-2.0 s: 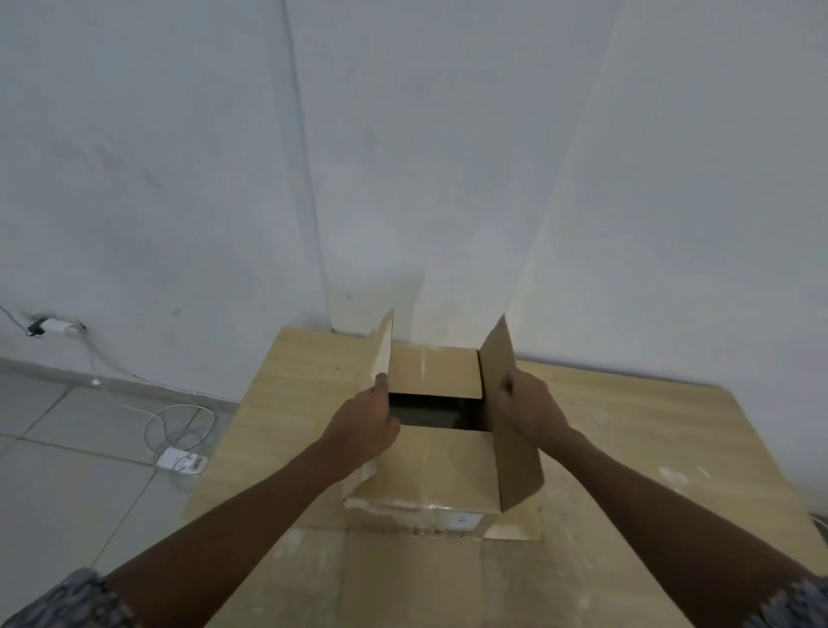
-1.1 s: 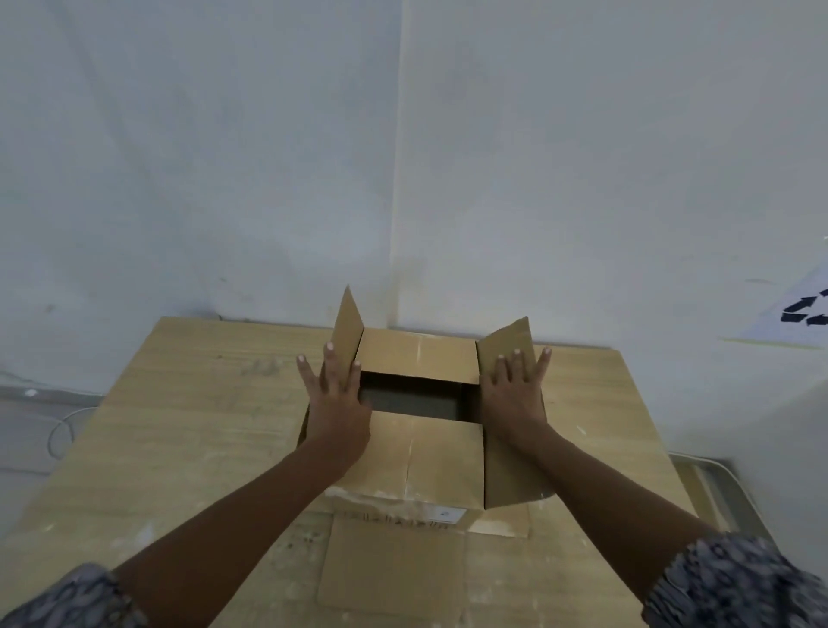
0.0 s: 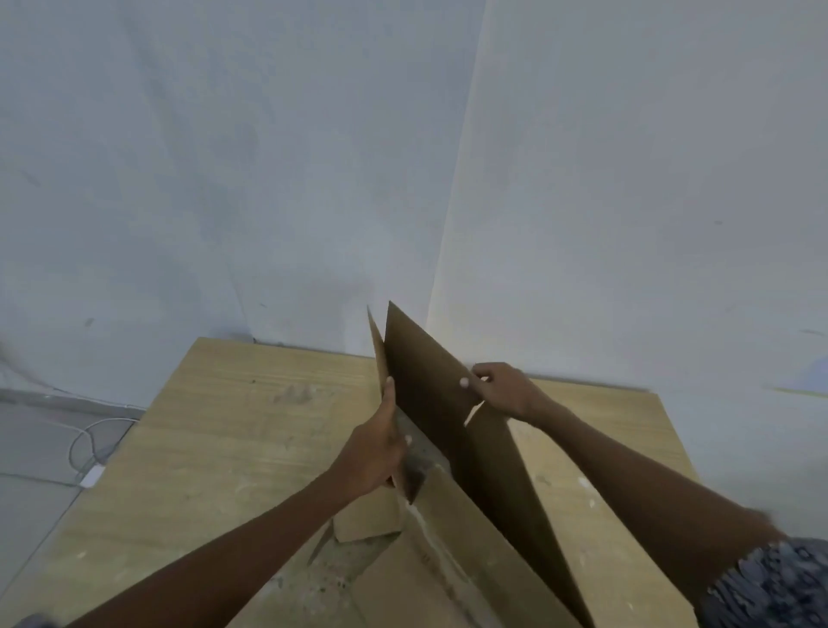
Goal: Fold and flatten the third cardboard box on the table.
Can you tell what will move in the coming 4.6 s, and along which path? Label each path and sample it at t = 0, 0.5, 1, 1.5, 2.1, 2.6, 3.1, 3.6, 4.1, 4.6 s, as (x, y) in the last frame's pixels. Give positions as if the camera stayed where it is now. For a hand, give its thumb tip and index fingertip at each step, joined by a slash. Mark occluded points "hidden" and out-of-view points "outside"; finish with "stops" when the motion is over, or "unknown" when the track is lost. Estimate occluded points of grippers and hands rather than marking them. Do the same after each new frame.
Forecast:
brown cardboard box with white labels: (440, 477) (422, 488) (416, 491) (415, 459) (478, 521) (472, 517) (472, 501) (470, 483) (473, 500) (473, 502)
left hand: (417, 433)/(392, 371) (411, 388)/(424, 383) (395, 396)/(418, 403) (418, 403)/(417, 381) (439, 523)/(450, 490) (448, 543)/(458, 472) (453, 479)/(455, 421) (456, 458)/(458, 401) (455, 455)/(453, 415) (455, 496)/(457, 463)
right hand: (463, 378)/(470, 393) (426, 407)/(431, 407) (409, 402)/(409, 380) (507, 373)/(495, 351) (545, 493)/(550, 454) (471, 481)/(489, 451) (460, 447)/(473, 394) (460, 428)/(474, 375) (460, 489)/(473, 426) (474, 548)/(476, 492)

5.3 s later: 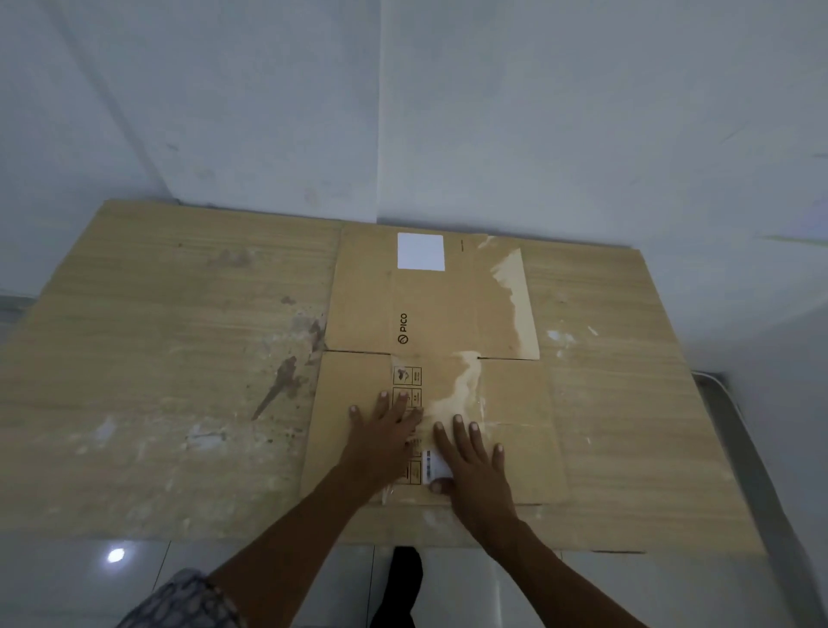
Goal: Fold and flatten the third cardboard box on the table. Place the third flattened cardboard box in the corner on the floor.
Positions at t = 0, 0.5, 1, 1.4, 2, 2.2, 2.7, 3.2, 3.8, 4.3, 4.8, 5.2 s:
brown cardboard box with white labels: (433, 360) (434, 362) (433, 379) (433, 380) (461, 409) (521, 427) outside outside outside outside (731, 459) (701, 461)
left hand: (417, 447)/(417, 406) (403, 508)/(416, 441) (388, 539)/(411, 468) (373, 504)/(407, 449) (369, 509)/(430, 453) (442, 512)/(503, 462) (795, 576)/outside outside outside outside (706, 494)/(723, 476) (692, 518)/(696, 489)
right hand: (435, 481)/(442, 423) (424, 518)/(442, 429) (442, 547)/(437, 453) (439, 522)/(436, 437) (557, 527)/(508, 456) (637, 535)/(587, 469) outside outside outside outside (772, 504)/(754, 480) (733, 515)/(721, 490)

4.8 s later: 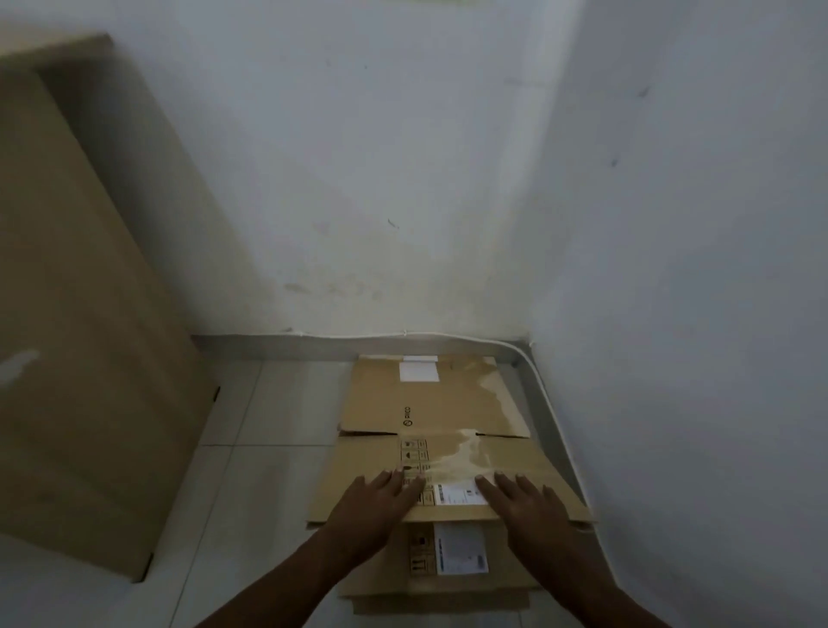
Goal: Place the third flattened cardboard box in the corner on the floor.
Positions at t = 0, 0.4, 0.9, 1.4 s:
brown cardboard box with white labels: (437, 435) (442, 461) stops
left hand: (385, 513)/(419, 470) (417, 576)/(431, 514) (415, 597)/(428, 527) (413, 594)/(427, 528)
right hand: (513, 517)/(482, 472) (500, 561)/(480, 512) (492, 585)/(478, 520) (490, 595)/(475, 520)

